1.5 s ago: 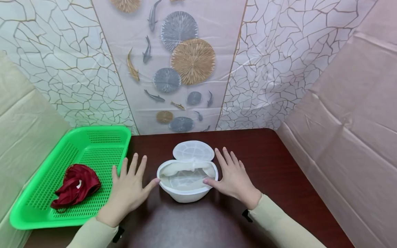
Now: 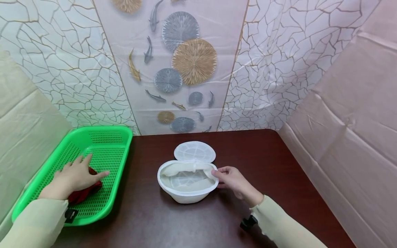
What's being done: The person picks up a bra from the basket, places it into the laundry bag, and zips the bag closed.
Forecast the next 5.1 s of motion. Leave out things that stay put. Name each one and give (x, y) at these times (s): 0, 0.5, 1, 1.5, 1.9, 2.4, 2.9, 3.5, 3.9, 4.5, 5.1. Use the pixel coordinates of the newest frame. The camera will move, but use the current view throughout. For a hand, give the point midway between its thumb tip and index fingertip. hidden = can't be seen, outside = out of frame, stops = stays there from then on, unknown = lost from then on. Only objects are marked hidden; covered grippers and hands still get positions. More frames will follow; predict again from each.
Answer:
dark red bra: (84, 189) (86, 188) (89, 182) (91, 177) (91, 177) (95, 173) (103, 165) (122, 154) (138, 152) (161, 161) (175, 164)

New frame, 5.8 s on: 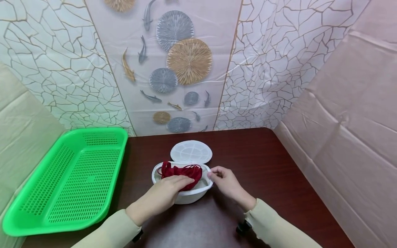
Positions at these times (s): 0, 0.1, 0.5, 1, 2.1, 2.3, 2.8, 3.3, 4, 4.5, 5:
dark red bra: (182, 174) (182, 174) (182, 174) (178, 170) (179, 172) (179, 172) (179, 175) (172, 170) (172, 176) stops
left hand: (192, 183) (192, 184) (191, 186) (185, 180) (174, 163) (171, 161) (173, 165) (165, 161) (169, 167) (167, 169) (167, 169)

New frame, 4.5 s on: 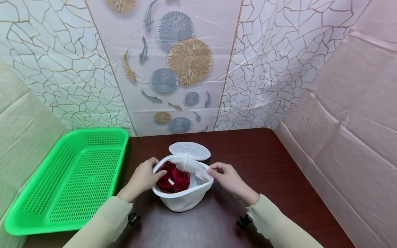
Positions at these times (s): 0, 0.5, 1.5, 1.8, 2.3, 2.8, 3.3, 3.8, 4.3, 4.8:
left hand: (167, 169) (167, 169) (165, 161) (165, 163) (167, 167) stops
right hand: (212, 170) (212, 171) (212, 167) (213, 165) (213, 151) (212, 137) (209, 145) (205, 152) (207, 142) (208, 135)

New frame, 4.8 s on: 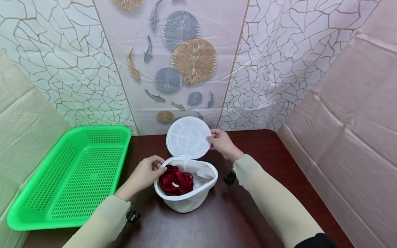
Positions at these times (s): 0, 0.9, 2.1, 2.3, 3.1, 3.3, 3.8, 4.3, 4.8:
left hand: (170, 166) (164, 143) (162, 160) (162, 166) (162, 176) (162, 174) (166, 166) (171, 160) (171, 163)
right hand: (210, 135) (205, 134) (205, 157) (206, 163) (210, 164) (209, 157) (205, 157) (203, 158) (201, 160)

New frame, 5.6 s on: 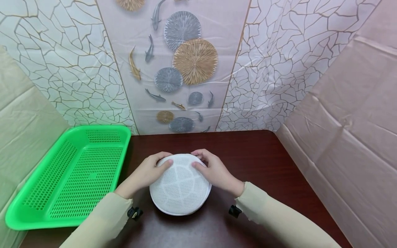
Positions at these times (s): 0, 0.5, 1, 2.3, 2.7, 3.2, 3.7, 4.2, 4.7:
left hand: (178, 158) (181, 162) (180, 168) (183, 168) (184, 169) (182, 168) (181, 165) (178, 163) (185, 163)
right hand: (196, 159) (198, 160) (198, 158) (187, 160) (188, 160) (191, 161) (193, 161) (197, 160) (191, 161)

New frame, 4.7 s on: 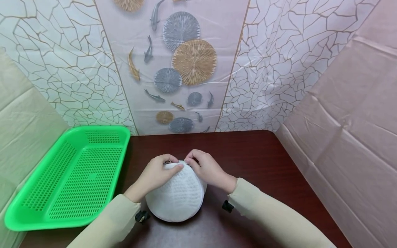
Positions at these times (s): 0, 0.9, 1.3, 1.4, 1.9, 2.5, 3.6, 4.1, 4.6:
white mesh laundry bag: (176, 192) (175, 193) (174, 193) (174, 193) (173, 187) (173, 190) (169, 188) (173, 186) (180, 184)
left hand: (184, 164) (182, 165) (179, 164) (179, 164) (173, 159) (182, 162) (175, 159) (177, 157) (178, 157)
right hand: (190, 161) (189, 163) (192, 164) (192, 164) (197, 162) (193, 162) (193, 165) (197, 160) (200, 156)

